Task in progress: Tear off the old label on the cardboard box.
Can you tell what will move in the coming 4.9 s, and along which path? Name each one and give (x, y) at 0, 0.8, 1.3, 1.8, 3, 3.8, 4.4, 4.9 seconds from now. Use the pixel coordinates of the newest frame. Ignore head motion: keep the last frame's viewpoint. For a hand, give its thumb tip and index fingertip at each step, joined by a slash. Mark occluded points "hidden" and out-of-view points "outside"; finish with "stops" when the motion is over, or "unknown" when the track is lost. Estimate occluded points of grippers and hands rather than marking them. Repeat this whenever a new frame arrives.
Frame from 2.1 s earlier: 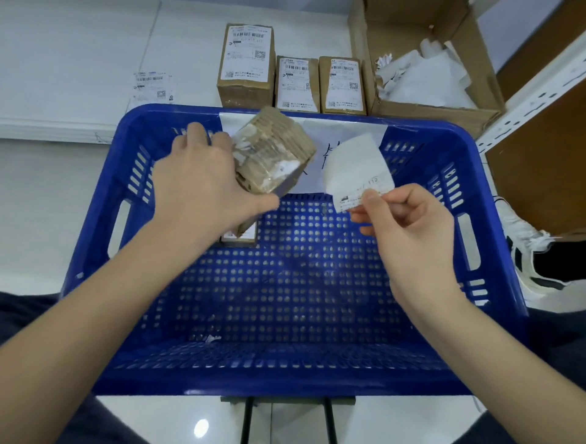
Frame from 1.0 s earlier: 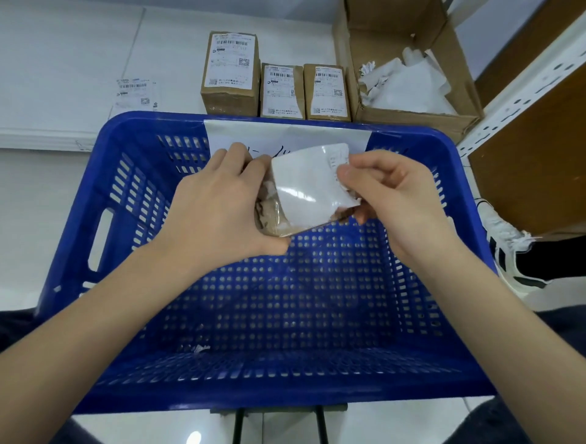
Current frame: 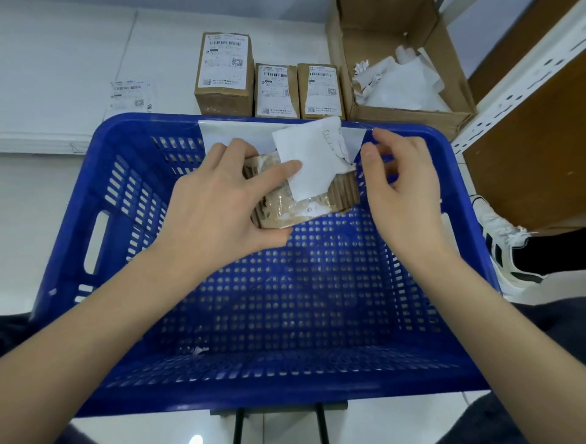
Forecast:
taped brown cardboard box: (300, 190) (289, 180) (290, 187) (288, 185) (284, 185) (285, 193) stops
torn old white label: (312, 157) (295, 142) (296, 145) (291, 143) (288, 146) (288, 157) stops
left hand: (287, 227)/(284, 167) (280, 207)/(267, 154) (277, 219)/(262, 165) (279, 221)/(262, 167) (272, 225)/(256, 168) (278, 234)/(260, 177) (277, 235)/(261, 175) (275, 227)/(261, 171)
right hand: (370, 142)/(369, 125) (316, 195)/(318, 185) (318, 189)/(322, 187) (314, 193)/(319, 189) (309, 199)/(312, 186) (319, 197)/(318, 206) (304, 211)/(303, 212) (298, 204)/(305, 208)

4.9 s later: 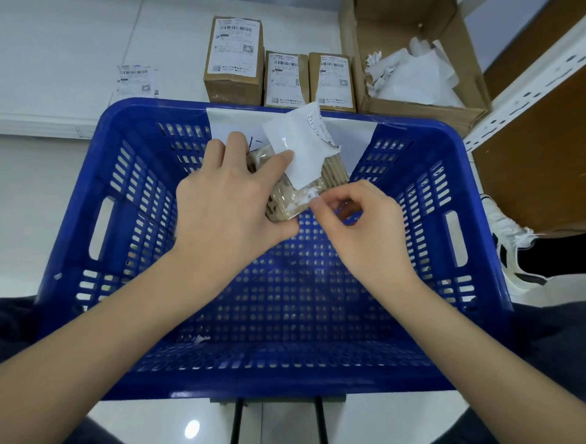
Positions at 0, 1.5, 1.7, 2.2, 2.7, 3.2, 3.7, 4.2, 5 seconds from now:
taped brown cardboard box: (296, 183) (311, 215) (314, 219) (317, 206) (320, 204) (316, 211) (319, 213) (325, 217) (327, 229)
torn old white label: (301, 144) (331, 177) (329, 184) (328, 161) (331, 164) (322, 183) (324, 183) (334, 189) (343, 205)
left hand: (284, 220)/(271, 161) (291, 256)/(297, 194) (293, 262)/(296, 202) (303, 239)/(300, 179) (301, 241)/(304, 182) (286, 257)/(296, 194) (290, 256)/(298, 196) (296, 255)/(309, 199) (291, 275)/(313, 210)
right hand: (308, 196)/(315, 201) (314, 201)/(342, 216) (316, 209)/(363, 209) (341, 168)/(344, 156) (364, 158)/(363, 151) (350, 168)/(351, 175) (341, 177)/(345, 169) (353, 175)/(353, 165) (352, 175)/(356, 190)

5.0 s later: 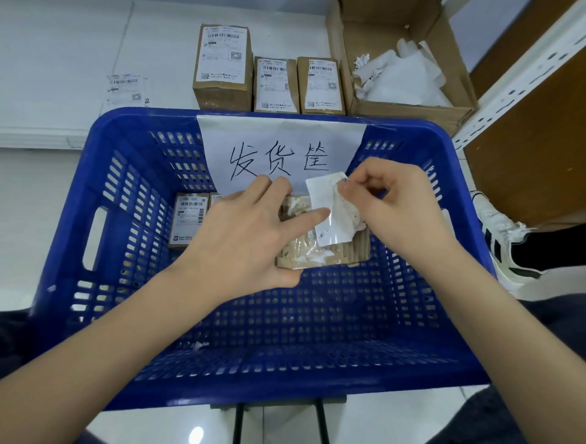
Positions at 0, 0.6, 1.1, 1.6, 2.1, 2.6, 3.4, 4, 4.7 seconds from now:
taped brown cardboard box: (319, 232) (316, 223) (306, 217) (308, 218) (307, 211) (312, 217) (303, 213) (308, 208) (304, 204)
torn old white label: (333, 208) (325, 195) (311, 196) (312, 195) (323, 191) (333, 194) (313, 202) (324, 191) (307, 180)
left hand: (284, 279)/(304, 213) (285, 267)/(302, 201) (278, 260)/(294, 199) (285, 257)/(299, 191) (281, 247)/(312, 176) (287, 250)/(319, 179) (271, 252)/(294, 179) (288, 250)/(302, 181) (284, 241)/(285, 189)
right hand: (341, 179)/(345, 192) (341, 182)/(338, 183) (325, 194)/(319, 190) (318, 196)/(318, 191) (332, 183)/(318, 177) (330, 191)/(336, 190) (320, 212)/(305, 191) (333, 189)/(327, 182) (323, 191)/(321, 185)

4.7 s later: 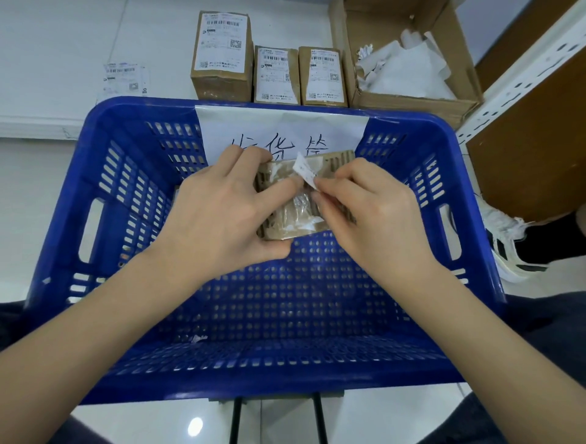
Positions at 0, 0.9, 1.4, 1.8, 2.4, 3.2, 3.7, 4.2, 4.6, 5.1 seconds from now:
taped brown cardboard box: (304, 197) (308, 203) (307, 197) (307, 194) (349, 113) (346, 97) (339, 99) (287, 119) (197, 126) (140, 102)
torn old white label: (307, 172) (322, 183) (310, 180) (328, 181) (412, 66) (406, 59) (403, 72) stops
left hand: (283, 235)/(285, 182) (284, 242)/(305, 160) (288, 234)/(289, 169) (283, 241)/(286, 147) (320, 157)/(315, 86) (331, 129)/(323, 73) (324, 134)/(325, 51) (271, 165)/(269, 62) (184, 153)/(202, 59) (85, 81)/(61, 47)
right hand: (323, 184)/(321, 177) (325, 189)/(329, 182) (313, 202)/(314, 168) (335, 197)/(332, 175) (416, 73)/(421, 59) (403, 72)/(413, 70) (355, 128)/(347, 48) (303, 152)/(292, 76) (204, 166)/(194, 79) (126, 124)/(141, 55)

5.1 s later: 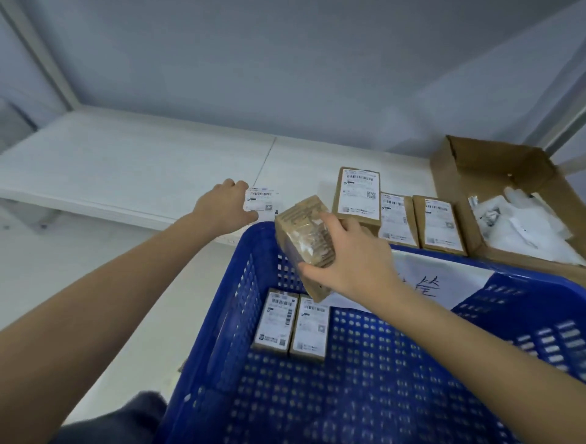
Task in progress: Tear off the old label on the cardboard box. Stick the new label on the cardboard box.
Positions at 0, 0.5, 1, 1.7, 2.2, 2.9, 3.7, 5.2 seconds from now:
taped brown cardboard box: (308, 244) (294, 229) (291, 230) (337, 244) (497, 343) (509, 357) (490, 353) (481, 356)
new printed shipping label: (262, 203) (261, 205) (259, 202) (287, 130) (421, 214) (458, 279) (454, 281) (442, 286)
left hand: (255, 212)/(243, 186) (257, 212)/(239, 213) (250, 215)/(242, 209) (280, 152)/(276, 153) (425, 254)/(421, 256) (476, 325)/(460, 316) (469, 325)/(457, 325) (452, 324)/(420, 283)
right hand: (294, 261)/(316, 208) (277, 242)/(300, 196) (273, 245)/(297, 202) (314, 250)/(348, 204) (471, 351)/(513, 278) (541, 373)/(518, 317) (525, 382)/(501, 364) (534, 386)/(509, 378)

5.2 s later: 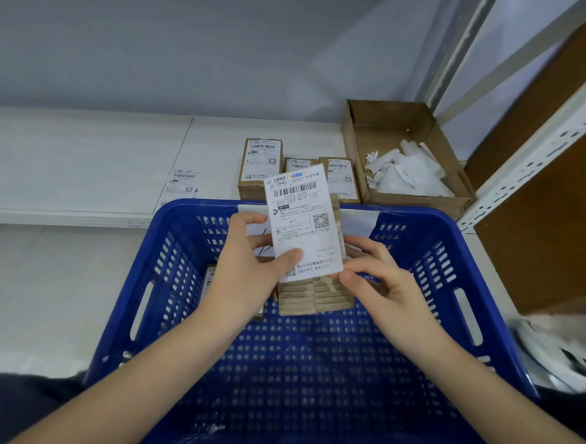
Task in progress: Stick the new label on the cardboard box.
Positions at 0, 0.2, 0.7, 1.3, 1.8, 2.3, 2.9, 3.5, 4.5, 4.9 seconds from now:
taped brown cardboard box: (313, 265) (313, 268) (316, 268) (316, 266) (316, 271) (319, 275) (332, 268) (337, 270) (330, 272) (332, 277)
new printed shipping label: (303, 223) (302, 226) (294, 231) (298, 227) (301, 230) (303, 234) (308, 228) (313, 239) (311, 248) (315, 256)
left hand: (299, 248)/(273, 221) (305, 254)/(289, 241) (336, 279)/(310, 268) (316, 267)/(319, 268) (320, 274)/(323, 273) (325, 279)/(326, 278) (324, 270)/(328, 270) (312, 274)/(322, 257) (312, 263)/(311, 248) (319, 279)/(319, 270)
right hand: (340, 277)/(326, 276) (327, 277)/(321, 278) (325, 284)/(314, 276) (332, 282)/(333, 267) (328, 280)/(338, 246) (334, 277)/(343, 240) (337, 272)/(356, 228) (336, 271)/(362, 236) (337, 276)/(350, 238) (333, 278)/(353, 236)

